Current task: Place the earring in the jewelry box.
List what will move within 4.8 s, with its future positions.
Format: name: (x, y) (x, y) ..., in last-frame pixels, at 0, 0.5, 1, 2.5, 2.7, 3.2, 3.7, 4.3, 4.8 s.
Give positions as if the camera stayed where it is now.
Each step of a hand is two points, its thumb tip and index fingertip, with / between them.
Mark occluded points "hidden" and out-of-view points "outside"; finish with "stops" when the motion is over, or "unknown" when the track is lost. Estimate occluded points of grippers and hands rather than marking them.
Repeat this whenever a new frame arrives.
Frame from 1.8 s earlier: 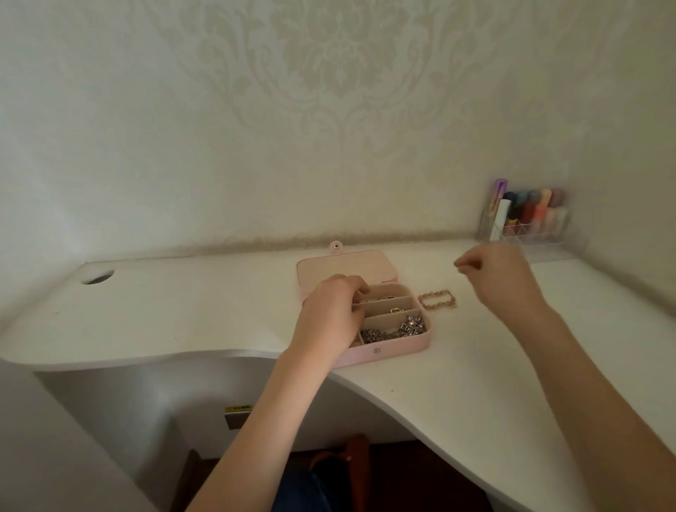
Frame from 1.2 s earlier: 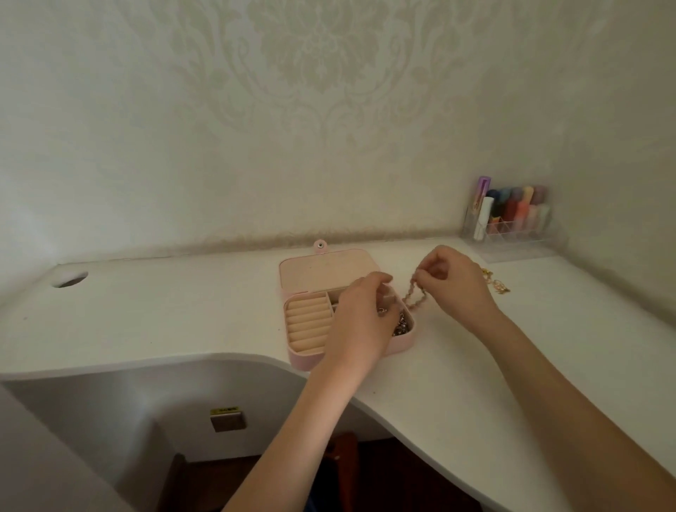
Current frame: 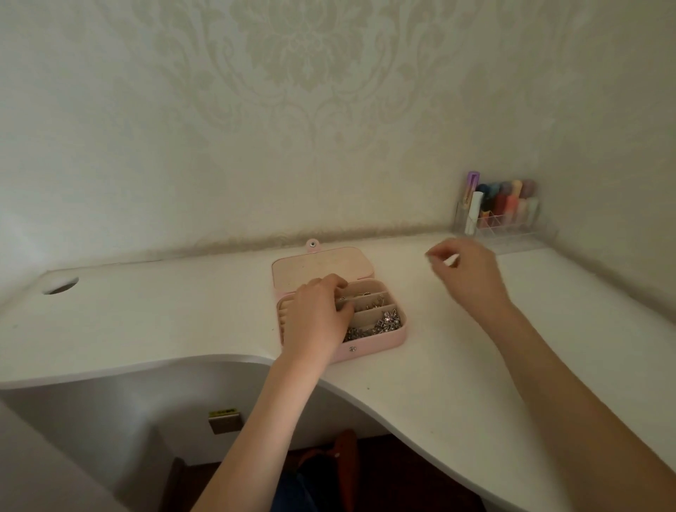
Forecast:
pink jewelry box: (341, 308) (341, 308) (341, 308) (341, 308) (341, 308) (340, 310) (382, 302) stops
pearl flower drop earring: (484, 277) (484, 277) (484, 277) (484, 277) (483, 276) (482, 274) (490, 263) (416, 259) (430, 253)
left hand: (348, 297)/(348, 281) (351, 292)/(359, 288) (350, 297)/(358, 300) (336, 301)/(353, 304) (335, 303)/(352, 305) (316, 288)/(295, 266) (356, 275)/(341, 253) (407, 261)/(405, 256) (408, 246)/(412, 243)
right hand: (434, 256)/(426, 254) (482, 271)/(466, 264) (392, 269)/(383, 262) (488, 274)/(477, 262) (472, 276)/(467, 274) (487, 272)/(476, 263) (484, 257)/(482, 259) (413, 255)/(409, 258) (423, 269)/(411, 249)

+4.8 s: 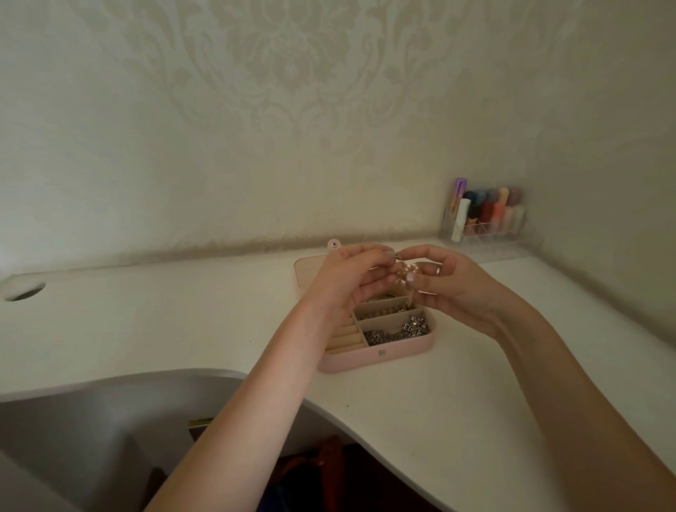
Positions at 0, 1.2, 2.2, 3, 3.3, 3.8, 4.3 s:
pearl flower drop earring: (408, 273) hidden (443, 270) (365, 279) (332, 300) (326, 305) (328, 306)
left hand: (392, 256)/(395, 253) (374, 246)/(373, 242) (373, 253)/(370, 250) (344, 266)/(349, 264) (312, 286)/(319, 286) (311, 295)/(316, 295) (307, 290)/(319, 292)
right hand: (406, 281)/(395, 259) (395, 312)/(406, 309) (446, 250)/(445, 254) (366, 283)/(364, 277) (337, 297)/(331, 292) (335, 300)/(326, 299) (333, 304)/(322, 303)

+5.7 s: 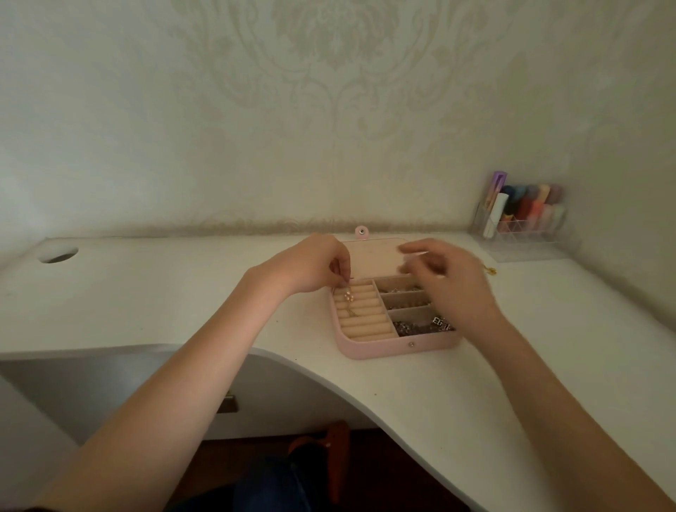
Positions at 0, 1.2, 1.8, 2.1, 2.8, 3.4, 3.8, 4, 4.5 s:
pearl flower drop earring: hidden (434, 266) (403, 275) (401, 277) (377, 281) (367, 291) stops
left hand: (341, 285)/(347, 284) (392, 264)/(392, 245) (398, 277)/(395, 260) (380, 267)/(390, 253) (354, 265)/(371, 256) (349, 278)/(369, 273) (349, 281)/(364, 279) (348, 283)/(363, 284) (353, 275)/(365, 278)
right hand: (408, 256)/(397, 248) (436, 251)/(431, 253) (401, 263)/(398, 266) (399, 269)/(400, 263) (394, 286)/(380, 278) (381, 300)/(366, 297) stops

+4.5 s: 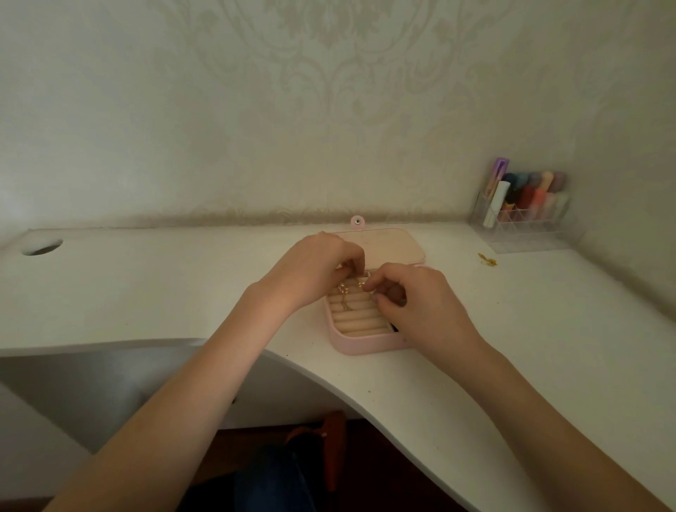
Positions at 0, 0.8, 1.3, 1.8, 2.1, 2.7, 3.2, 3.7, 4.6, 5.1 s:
gold rose earring: (488, 260) (488, 260) (488, 260) (471, 258) (416, 250) (411, 274) (407, 285) (402, 306) (386, 274) (369, 287)
left hand: (347, 267)/(361, 271) (347, 267)/(357, 256) (345, 279)/(353, 264) (355, 252)/(364, 244) (419, 257)/(416, 238) (413, 249)/(408, 220) (402, 255)/(407, 256) (412, 275)/(403, 285) (375, 268)/(387, 260) (355, 271)/(353, 272)
right hand: (376, 294)/(363, 291) (384, 291)/(376, 282) (504, 260)/(508, 247) (472, 251)/(474, 248) (420, 242)/(415, 231) (411, 246)/(409, 222) (397, 267)/(388, 243) (392, 294)/(386, 254) (394, 274)/(396, 267) (384, 286)/(378, 280)

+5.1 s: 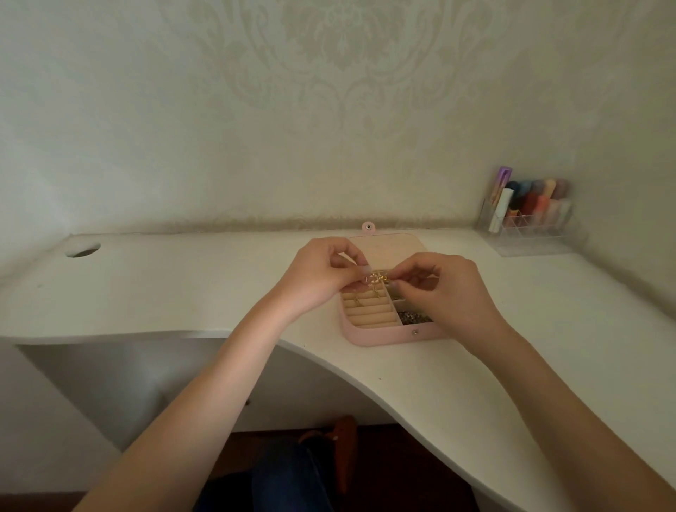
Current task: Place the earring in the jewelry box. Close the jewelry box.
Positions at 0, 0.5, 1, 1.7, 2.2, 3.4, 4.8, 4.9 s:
pink jewelry box: (394, 292) (394, 292) (394, 292) (394, 292) (394, 292) (384, 283) (385, 267) (384, 268)
gold rose earring: (379, 278) (361, 298) (358, 299) (358, 304) (355, 302) (355, 302) hidden hidden
left hand: (366, 270)/(365, 270) (345, 284)/(350, 285) (347, 293)/(349, 289) (350, 295)/(351, 288) (341, 258)/(333, 256) (311, 233)/(332, 232) (383, 306)/(343, 237) (382, 306)/(341, 237)
right hand: (393, 283)/(387, 277) (370, 300)/(359, 296) (368, 302)/(354, 297) (367, 310)/(360, 313) (457, 246)/(448, 246) (482, 251)/(454, 251) (396, 292)/(404, 243) (393, 297)/(403, 243)

